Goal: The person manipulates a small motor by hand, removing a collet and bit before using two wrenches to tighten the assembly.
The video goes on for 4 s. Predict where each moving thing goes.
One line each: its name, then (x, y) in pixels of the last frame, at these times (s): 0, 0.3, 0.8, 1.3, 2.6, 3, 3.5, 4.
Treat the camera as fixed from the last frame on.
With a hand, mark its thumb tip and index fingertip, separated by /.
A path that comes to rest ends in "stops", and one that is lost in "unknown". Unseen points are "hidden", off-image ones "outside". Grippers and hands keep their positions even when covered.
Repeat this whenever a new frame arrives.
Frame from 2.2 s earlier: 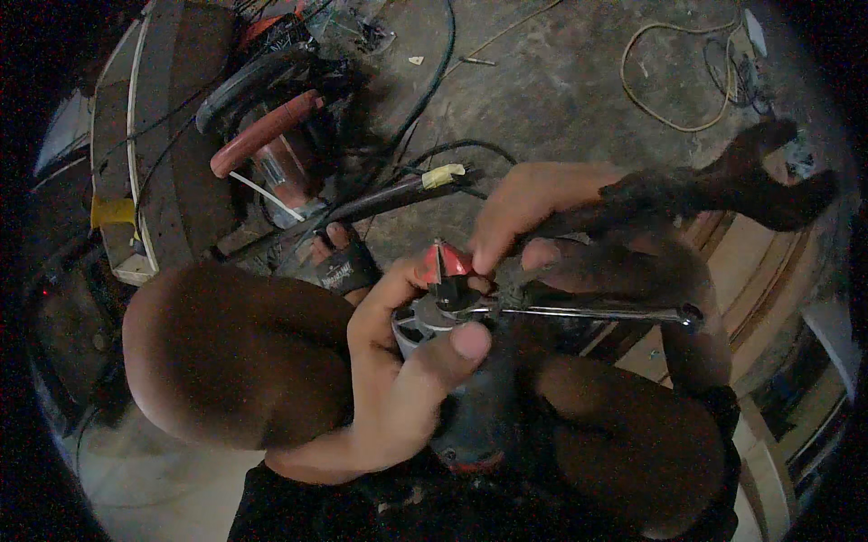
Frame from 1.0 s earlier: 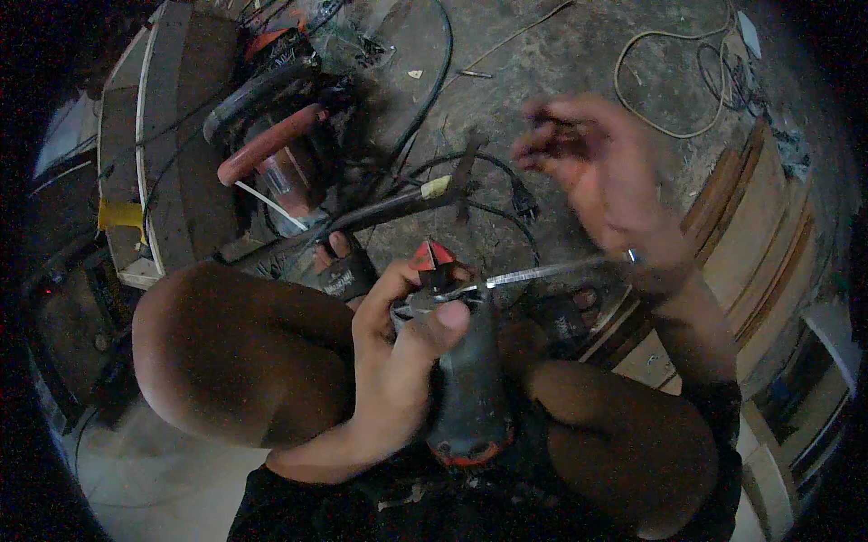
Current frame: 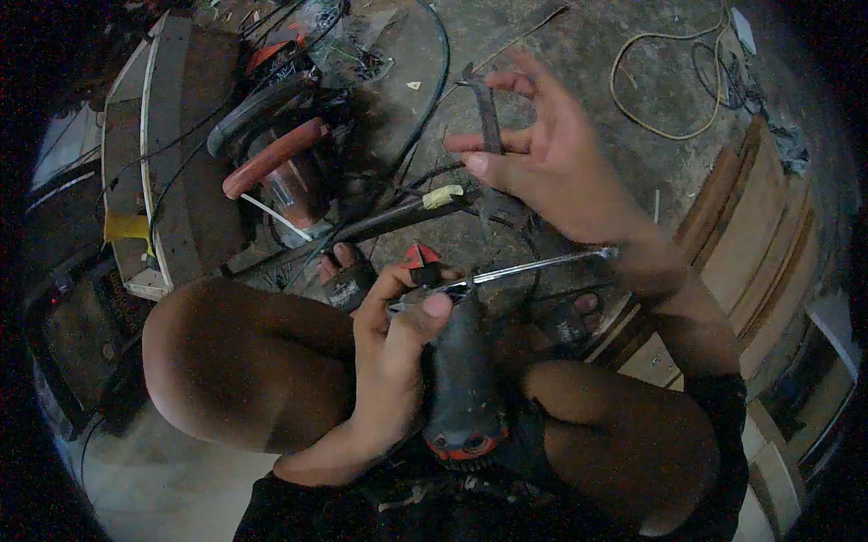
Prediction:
gray trim router motor with red bit: (458, 377) (457, 377) (465, 383) (459, 377) outside hidden (115, 489) (113, 483)
dark open-ended wrench: (491, 142) (559, 146) (534, 269) (519, 257) hidden hidden (129, 311) (123, 293)
silver combination wrench: (515, 270) (507, 276) (500, 297) (522, 280) hidden hidden hidden hidden
left hand: (437, 295)/(442, 283) (436, 297)/(440, 279) (461, 313)/(448, 294) (459, 314)/(441, 288) unknown
right hand: (473, 165)/(494, 76) (519, 151)/(495, 114) (518, 280)/(524, 273) (484, 265)/(545, 279) unknown

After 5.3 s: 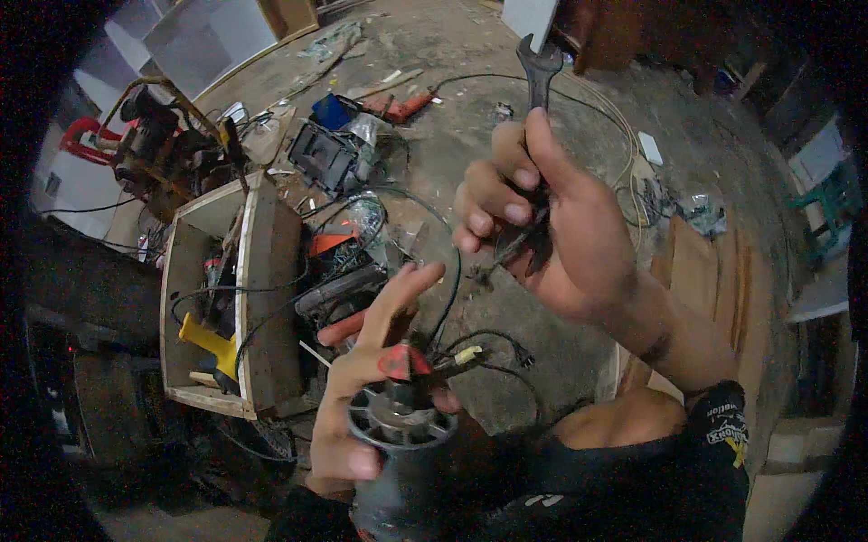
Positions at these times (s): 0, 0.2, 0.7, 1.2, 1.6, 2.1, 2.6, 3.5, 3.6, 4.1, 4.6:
gray trim router motor with red bit: (403, 467) (396, 477) (356, 470) (355, 463) (389, 462) (371, 479) (384, 466) (380, 476) (384, 469) (389, 462) (393, 461)
dark open-ended wrench: (538, 156) (468, 169) (454, 164) (431, 268) (393, 309) (356, 322) (423, 298) (404, 266) (398, 260) (410, 250) (391, 313)
silver combination wrench: hidden hidden (355, 332) (326, 317) (320, 327) (256, 420) (280, 375) (307, 413) (303, 399) (311, 402) (282, 417)
left hand: (364, 487)/(427, 367) (364, 485)/(424, 361) (325, 466)/(386, 348) (312, 462)/(341, 347) (274, 334)/(329, 313) (207, 458)/(237, 439) (247, 370)/(301, 377) (260, 414)/(276, 391) (283, 426)/(281, 381) (316, 426)/(285, 377) (307, 424)/(250, 391)
right hand: (541, 112)/(531, 182) (470, 82)/(461, 171) (443, 121)/(438, 204) (383, 337)/(385, 329) (354, 341)/(355, 348) (341, 372)/(370, 389) (388, 324)/(390, 346) (403, 228)/(380, 277) (394, 220)/(375, 254) (385, 208)/(379, 199) (365, 291)/(363, 296)

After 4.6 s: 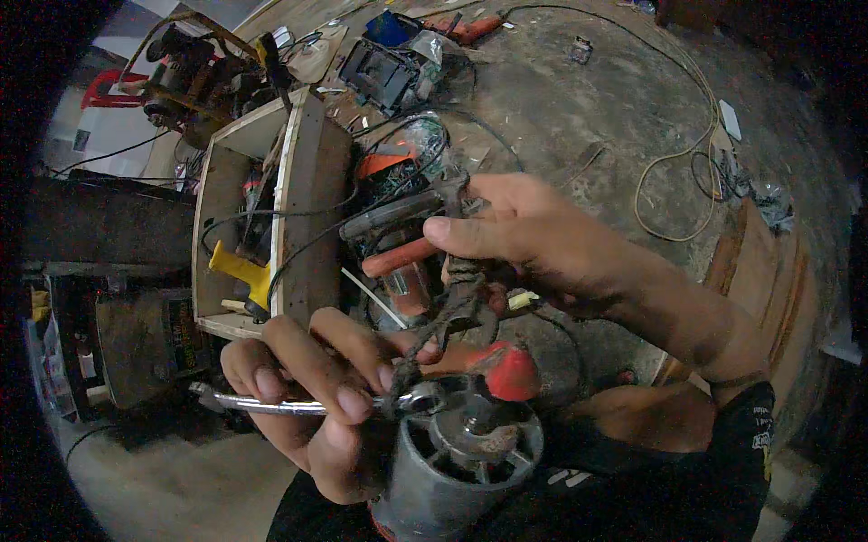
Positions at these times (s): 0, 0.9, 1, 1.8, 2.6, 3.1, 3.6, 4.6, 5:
gray trim router motor with red bit: (453, 474) (447, 476) (450, 470) (453, 464) (446, 458) (447, 470) (437, 469) (411, 475) (416, 478)
dark open-ended wrench: (462, 257) (470, 180) (473, 178) (442, 223) (544, 160) (506, 188) (482, 219) (498, 209) (513, 196)
silver combination wrench: (309, 406) (315, 374) (319, 357) (326, 277) (410, 326) (375, 322) (393, 319) (424, 353) (420, 360)
left hand: (344, 421)/(269, 366) (313, 429)/(349, 341) (314, 408)/(351, 325) (304, 284)/(346, 232) (356, 422)/(416, 305) (399, 448)/(387, 316) (359, 416)/(372, 309) (414, 357)/(444, 341) (429, 376)/(457, 370)
right hand: (435, 229)/(427, 231) (454, 124)/(453, 87) (450, 138)/(450, 94) (443, 157)/(434, 158) (565, 60)/(508, 64) (516, 116)/(490, 110) (477, 174)/(467, 181) (486, 154)/(473, 136) (505, 138)/(493, 115)

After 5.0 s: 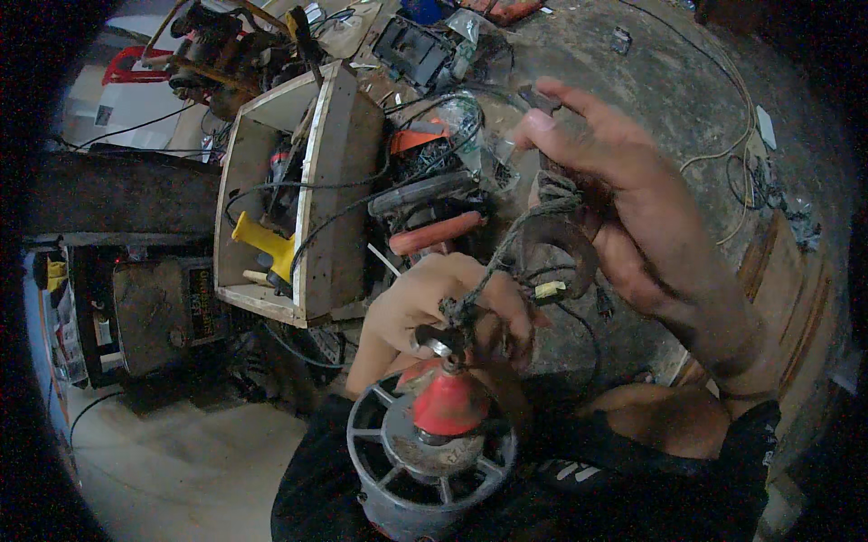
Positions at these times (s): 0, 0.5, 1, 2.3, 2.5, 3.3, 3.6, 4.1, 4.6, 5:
gray trim router motor with red bit: (429, 467) (427, 477) (411, 479) (449, 494) (454, 493) (457, 498) (456, 497) (400, 468) (351, 421) (350, 414)
dark open-ended wrench: (553, 183) (543, 179) (524, 203) (479, 243) (479, 271) (452, 293) (468, 303) (462, 273) (479, 282) (511, 284)
silver combination wrench: (445, 346) (449, 362) (443, 366) (443, 329) (445, 335) (425, 338) (423, 336) (445, 330) (461, 325) hidden
left hand: (453, 364)/(482, 359) (478, 344)/(490, 340) (482, 375)/(491, 366) (439, 229)/(364, 162) (438, 228)/(360, 162) (361, 239)/(345, 181) (368, 224)/(385, 164) (421, 443)/(423, 214) (355, 463)/(417, 251) (363, 471)/(409, 263)
right hand: (552, 121)/(536, 97) (540, 111)/(526, 84) (510, 148)/(505, 121) (465, 165)/(460, 152) (443, 195)/(429, 175) (415, 243)/(408, 189) (426, 250)/(427, 207) (445, 255)/(443, 229) (495, 264)/(496, 259) (528, 298)/(514, 263)

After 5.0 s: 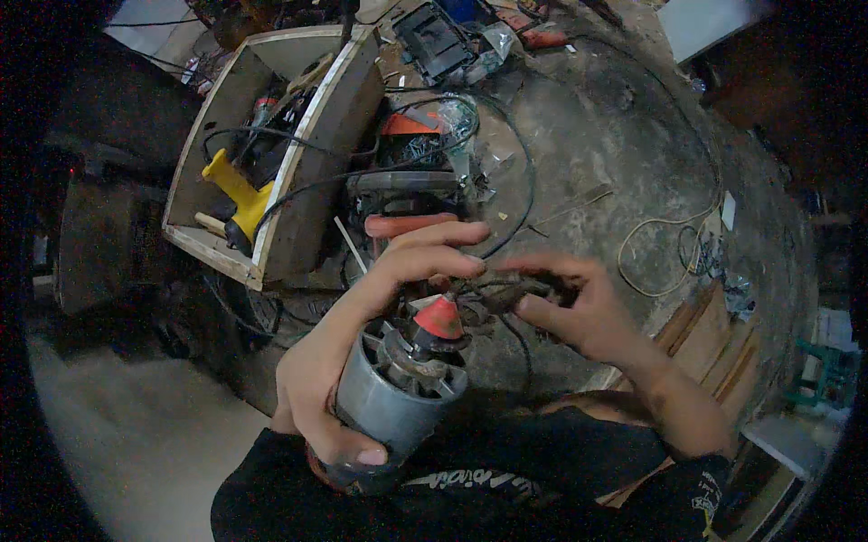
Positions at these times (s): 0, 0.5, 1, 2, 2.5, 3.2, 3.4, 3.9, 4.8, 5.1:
gray trim router motor with red bit: (389, 400) (405, 388) (441, 388) (452, 409) (442, 419) (445, 440) (435, 458) (438, 471) (424, 492) (413, 493)
dark open-ended wrench: (505, 294) (561, 383) (578, 405) (481, 323) (427, 276) (472, 313) (459, 330) (454, 360) (462, 400) (468, 406)
silver combination wrench: hidden hidden hidden hidden hidden hidden hidden hidden (444, 420) (437, 371)
left hand: (385, 458)/(472, 263) (406, 462)/(477, 266) (447, 462)/(511, 269) (443, 436)/(488, 419) (449, 439)/(448, 457) (463, 395)/(454, 301) (466, 439)/(478, 324) (452, 517)/(468, 380) (426, 524)/(463, 427) (415, 534)/(449, 440)
right hand: (518, 309)/(510, 276) (588, 403)/(604, 399) (624, 451)/(630, 439) (318, 206)/(337, 121) (356, 229)/(333, 198) (471, 267)/(430, 245) (498, 370)/(427, 282) (444, 366)/(436, 314) (452, 407)/(456, 360) (459, 433)/(467, 369)

